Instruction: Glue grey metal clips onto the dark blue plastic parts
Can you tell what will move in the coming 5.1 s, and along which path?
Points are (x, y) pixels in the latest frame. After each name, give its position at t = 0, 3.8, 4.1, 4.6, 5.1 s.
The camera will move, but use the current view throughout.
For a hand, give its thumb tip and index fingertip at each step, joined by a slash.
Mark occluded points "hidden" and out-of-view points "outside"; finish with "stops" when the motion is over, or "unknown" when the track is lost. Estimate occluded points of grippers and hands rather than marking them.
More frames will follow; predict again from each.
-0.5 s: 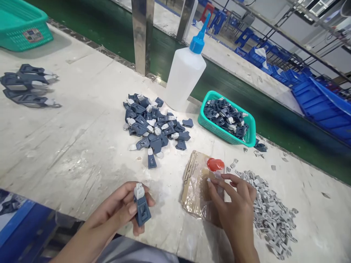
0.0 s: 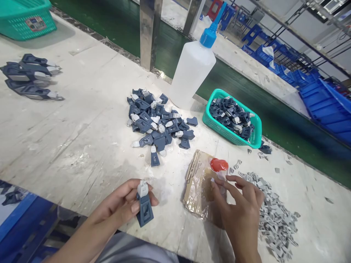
dark blue plastic part with white tip: (155, 157) (153, 155) (137, 159) (152, 190) (142, 197)
small grey metal clip: hidden hidden (239, 228) (240, 226) (214, 181)
left hand: (144, 198)/(149, 189) (165, 159)/(161, 155) (144, 165)/(139, 152) (170, 194)/(161, 178) (140, 188)/(143, 181)

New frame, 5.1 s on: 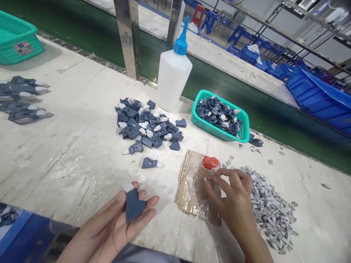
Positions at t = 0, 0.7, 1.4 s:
dark blue plastic part with white tip: (133, 203) (144, 217) (163, 212)
small grey metal clip: (205, 179) (213, 182) (181, 213)
left hand: (131, 194)/(133, 187) (145, 216)/(147, 197) (164, 209)/(171, 205)
right hand: (209, 179)/(209, 179) (217, 186)/(219, 183) (186, 217)/(187, 217)

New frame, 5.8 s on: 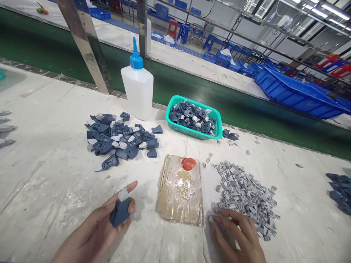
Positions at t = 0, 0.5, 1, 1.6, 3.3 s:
dark blue plastic part with white tip: (121, 210) (128, 214) (126, 223) (141, 219) hidden
small grey metal clip: (211, 218) (201, 191) (186, 181) (187, 185) hidden
left hand: (117, 200)/(128, 186) (124, 208)/(130, 193) (119, 215)/(129, 201) (140, 215)/(146, 212) unknown
right hand: (216, 226)/(216, 219) (205, 196)/(206, 192) (189, 183)/(189, 180) (191, 190)/(192, 187) unknown

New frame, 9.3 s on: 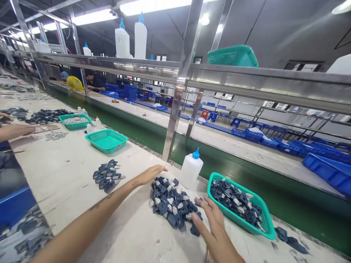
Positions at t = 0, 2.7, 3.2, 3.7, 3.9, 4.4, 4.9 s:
pile of dark blue plastic parts: (173, 203) (168, 226) stops

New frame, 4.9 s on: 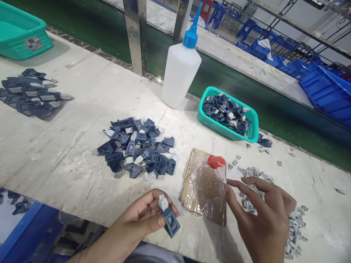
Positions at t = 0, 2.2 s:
dark blue plastic part with white tip: (169, 218) (11, 105)
left hand: (170, 210)/(170, 201) (33, 115)/(29, 99)

